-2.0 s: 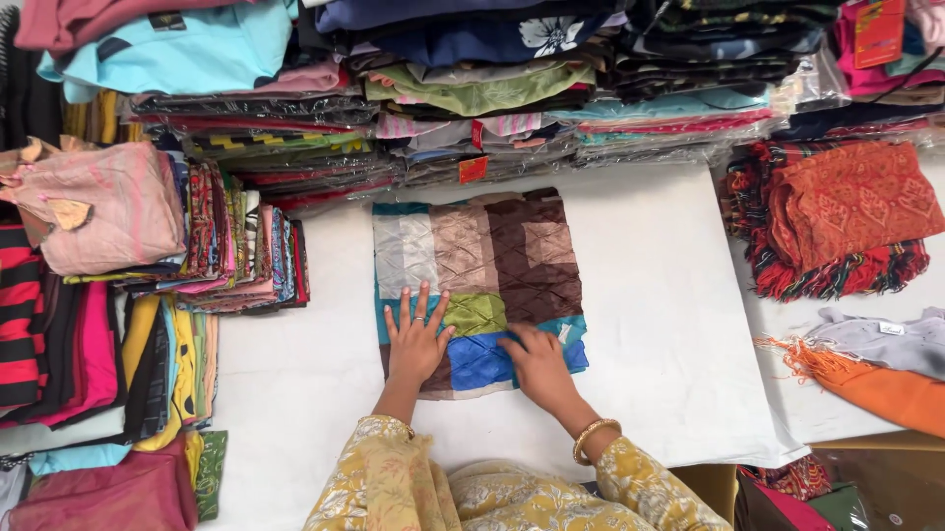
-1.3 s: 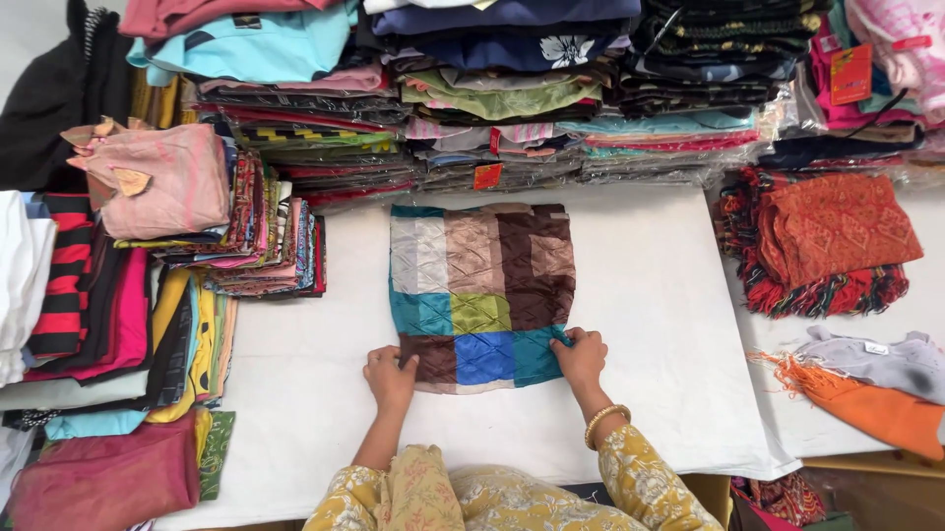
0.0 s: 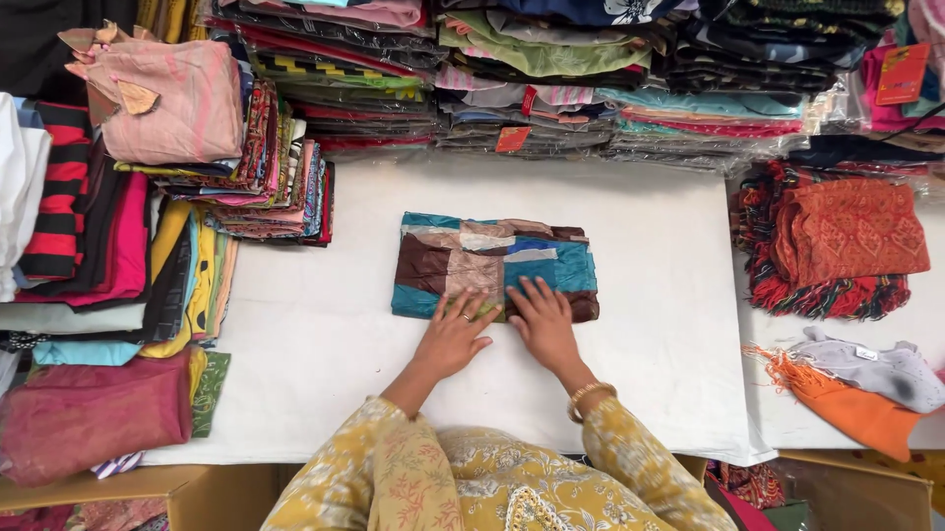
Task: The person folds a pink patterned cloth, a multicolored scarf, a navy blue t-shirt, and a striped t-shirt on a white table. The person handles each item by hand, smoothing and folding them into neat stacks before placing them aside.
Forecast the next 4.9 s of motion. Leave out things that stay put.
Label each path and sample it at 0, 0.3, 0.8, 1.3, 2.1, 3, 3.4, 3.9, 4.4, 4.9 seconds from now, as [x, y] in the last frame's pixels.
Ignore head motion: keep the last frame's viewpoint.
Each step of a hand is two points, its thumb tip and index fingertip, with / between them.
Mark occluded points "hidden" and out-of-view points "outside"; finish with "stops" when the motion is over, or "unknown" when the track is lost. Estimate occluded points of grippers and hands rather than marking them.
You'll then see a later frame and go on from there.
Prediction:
multicolored checked scarf: [495, 268] [495, 276] [496, 271] [496, 273] [466, 265] [438, 268] [460, 305] [473, 317] [472, 314] [465, 319]
left hand: [485, 333]/[490, 299] [436, 316]/[429, 278] [420, 286]/[425, 265] [412, 256]/[412, 233] [494, 330]/[487, 292] [406, 297]/[372, 278] [424, 329]/[402, 297] [451, 326]/[424, 285] [446, 310]/[434, 300] [458, 342]/[457, 289]
right hand: [512, 318]/[512, 289] [580, 297]/[591, 276] [570, 283]/[575, 262] [580, 248]/[589, 244] [508, 257]/[515, 246] [498, 277]/[506, 270] [500, 319]/[509, 302] [511, 325]/[535, 301] [515, 330]/[521, 312] [515, 332]/[518, 313]

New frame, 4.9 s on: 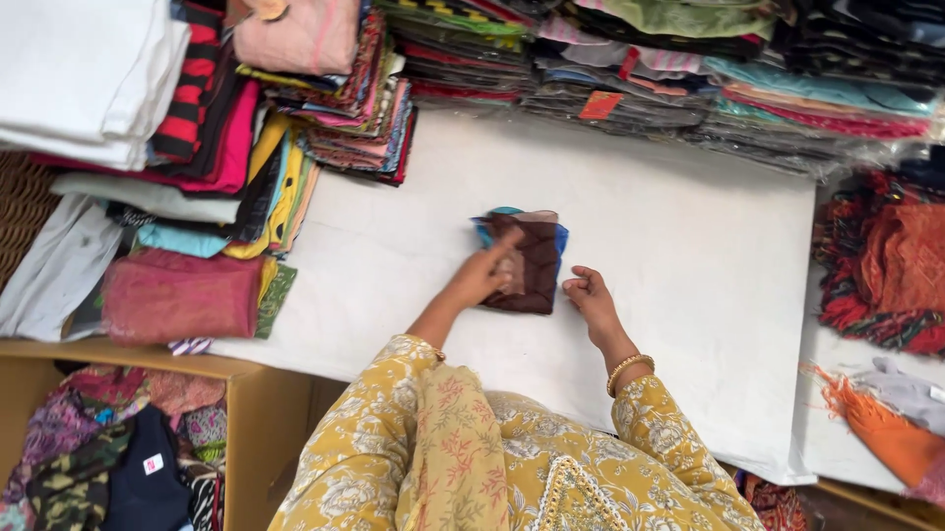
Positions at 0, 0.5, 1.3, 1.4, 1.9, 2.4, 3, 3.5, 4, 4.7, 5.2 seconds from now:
multicolored checked scarf: [521, 261] [513, 266] [439, 259] [465, 255] [483, 270] [475, 271] [173, 290] [195, 261] stops
navy blue t-shirt with white lettering: [145, 472] [145, 472] [145, 472] [145, 472] [145, 472] [145, 472] [145, 472] [145, 472] [145, 472] [187, 397] [308, 264]
left hand: [510, 283]/[520, 230] [505, 290]/[525, 243] [426, 272]/[406, 227] [443, 268]/[432, 221] [471, 270]/[457, 239] [464, 281]/[440, 233] [210, 301]/[158, 294] [224, 290]/[172, 282] [220, 482]/[205, 477] [175, 386]/[174, 381] [393, 319]/[409, 304]
right hand: [565, 285]/[570, 270] [537, 279]/[537, 278] [464, 269]/[466, 262] [494, 267]/[495, 260] [492, 281]/[505, 265] [512, 291]/[506, 281] [513, 312]/[516, 297] [503, 303]/[503, 296] [553, 292]/[555, 285] [551, 295]/[552, 289] [526, 295]/[527, 259]

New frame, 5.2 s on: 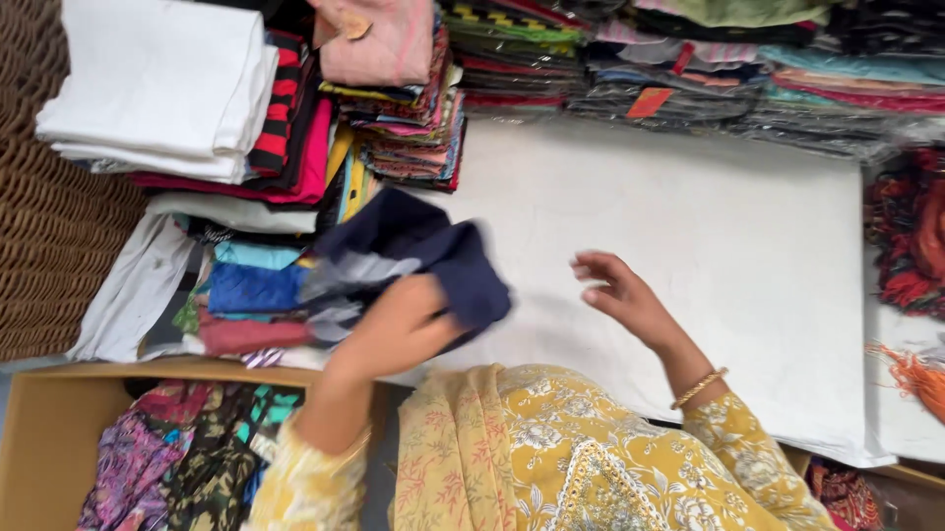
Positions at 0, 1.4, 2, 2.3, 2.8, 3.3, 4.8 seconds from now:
navy blue t-shirt with white lettering: [409, 270] [568, 189] [632, 298] [708, 211] [712, 181] [599, 269] [606, 178]
left hand: [476, 321]/[488, 306] [518, 256]/[522, 226] [479, 315]/[495, 293] [536, 136]/[537, 111] [501, 230]/[539, 203] [466, 347]/[473, 323] [577, 195]/[571, 160]
right hand: [584, 294]/[580, 258] [665, 264]/[663, 251] [799, 395]/[785, 378] [876, 199]/[872, 178] [856, 304]/[853, 288] [739, 366]/[727, 358] [605, 185]/[607, 154]

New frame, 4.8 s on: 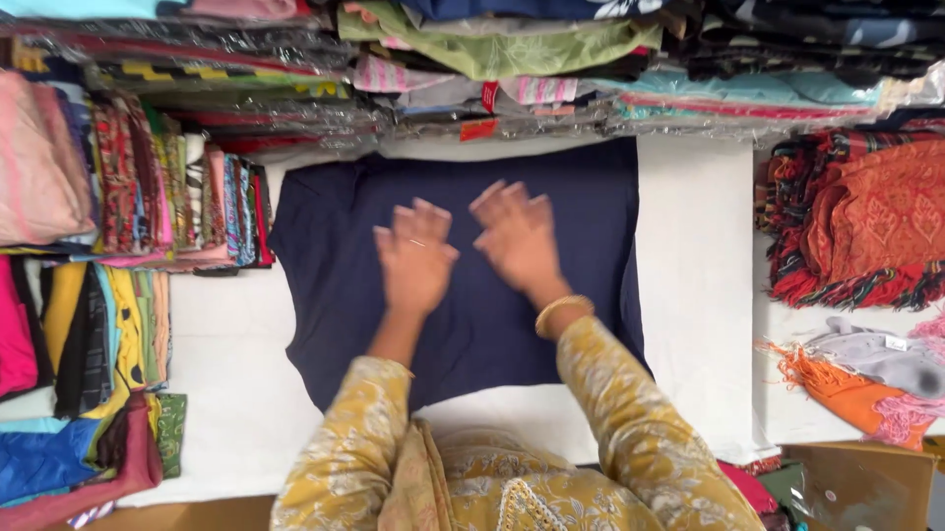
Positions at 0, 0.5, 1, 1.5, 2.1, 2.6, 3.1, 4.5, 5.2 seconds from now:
navy blue t-shirt with white lettering: [461, 273] [455, 266] [490, 282] [499, 309] [490, 328] [488, 337] [478, 314] stops
left hand: [453, 253]/[438, 210] [462, 344]/[456, 303] [350, 390]/[314, 381] [390, 431]/[362, 393] [363, 456]/[359, 431] [363, 482]/[369, 458] [326, 385]/[321, 368] [446, 391]/[428, 353] [439, 346]/[424, 311]
right hand: [482, 242]/[479, 200] [513, 324]/[518, 285] [658, 381]/[696, 370] [664, 392]/[669, 386] [652, 438]/[660, 437] [659, 443]/[672, 416] [677, 360]/[667, 349] [491, 425]/[493, 384] [559, 373]/[572, 335]

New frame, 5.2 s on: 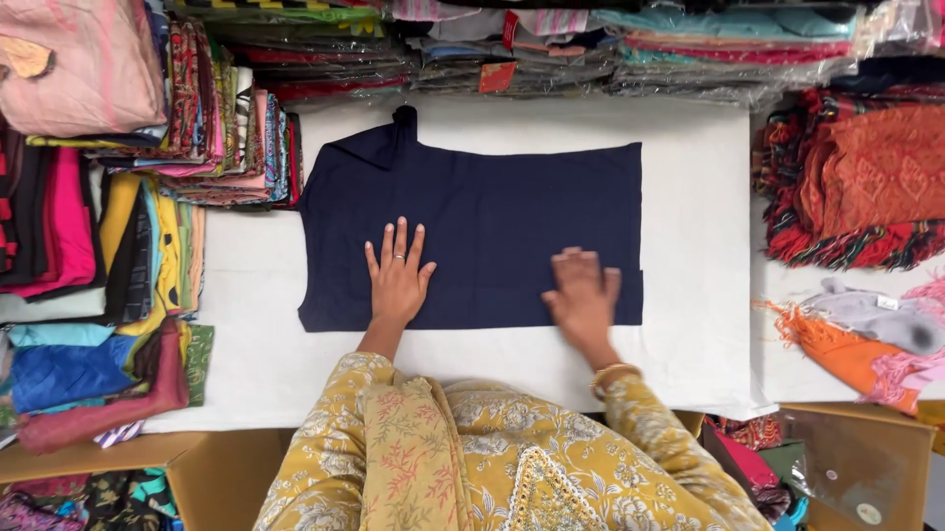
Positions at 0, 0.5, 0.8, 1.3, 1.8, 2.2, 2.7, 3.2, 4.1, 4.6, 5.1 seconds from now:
navy blue t-shirt with white lettering: [472, 236] [465, 222] [463, 221] [471, 234] [471, 256] [460, 249] [464, 246] [461, 252] [480, 245] [471, 238] [462, 242]
left hand: [433, 263]/[420, 227] [392, 169]/[376, 143] [384, 135]/[349, 95] [332, 227]/[329, 217] [358, 279]/[360, 264] [382, 276]/[368, 247] [364, 200]/[330, 163] [365, 200]/[335, 166] unknown
right hand: [547, 293]/[560, 256] [599, 153]/[616, 120] [620, 143]/[619, 123] [641, 212]/[637, 205] [631, 249]/[628, 239] [591, 244]/[588, 219] [551, 211]/[568, 174] [661, 186]/[650, 164] [630, 231]/[646, 225] [629, 227]/[626, 216] [565, 213]/[579, 179]

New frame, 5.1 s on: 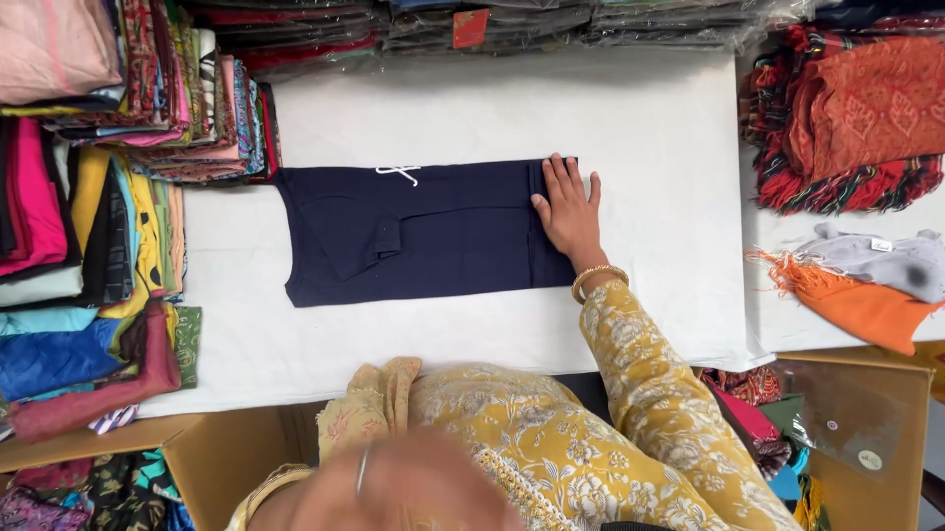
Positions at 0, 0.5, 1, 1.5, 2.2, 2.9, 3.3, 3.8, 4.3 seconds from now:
navy blue t-shirt with white lettering: [431, 232] [422, 236] [414, 231] [298, 237] [283, 243] [452, 207] [458, 237] stops
left hand: outside/[479, 497] [539, 325]/[563, 297] [546, 296]/[545, 284] [262, 290]/[252, 286] [227, 296]/[212, 298] [387, 275]/[401, 270] [385, 298]/[387, 273] [400, 290]/[392, 264] [394, 302]/[397, 279]
right hand: [535, 198]/[548, 163] [571, 169]/[573, 152] [555, 169]/[562, 158] [272, 166]/[261, 158] [266, 161]/[255, 137] [541, 269]/[534, 257] [557, 282]/[556, 275] [532, 289]/[532, 282] [530, 306]/[531, 290]

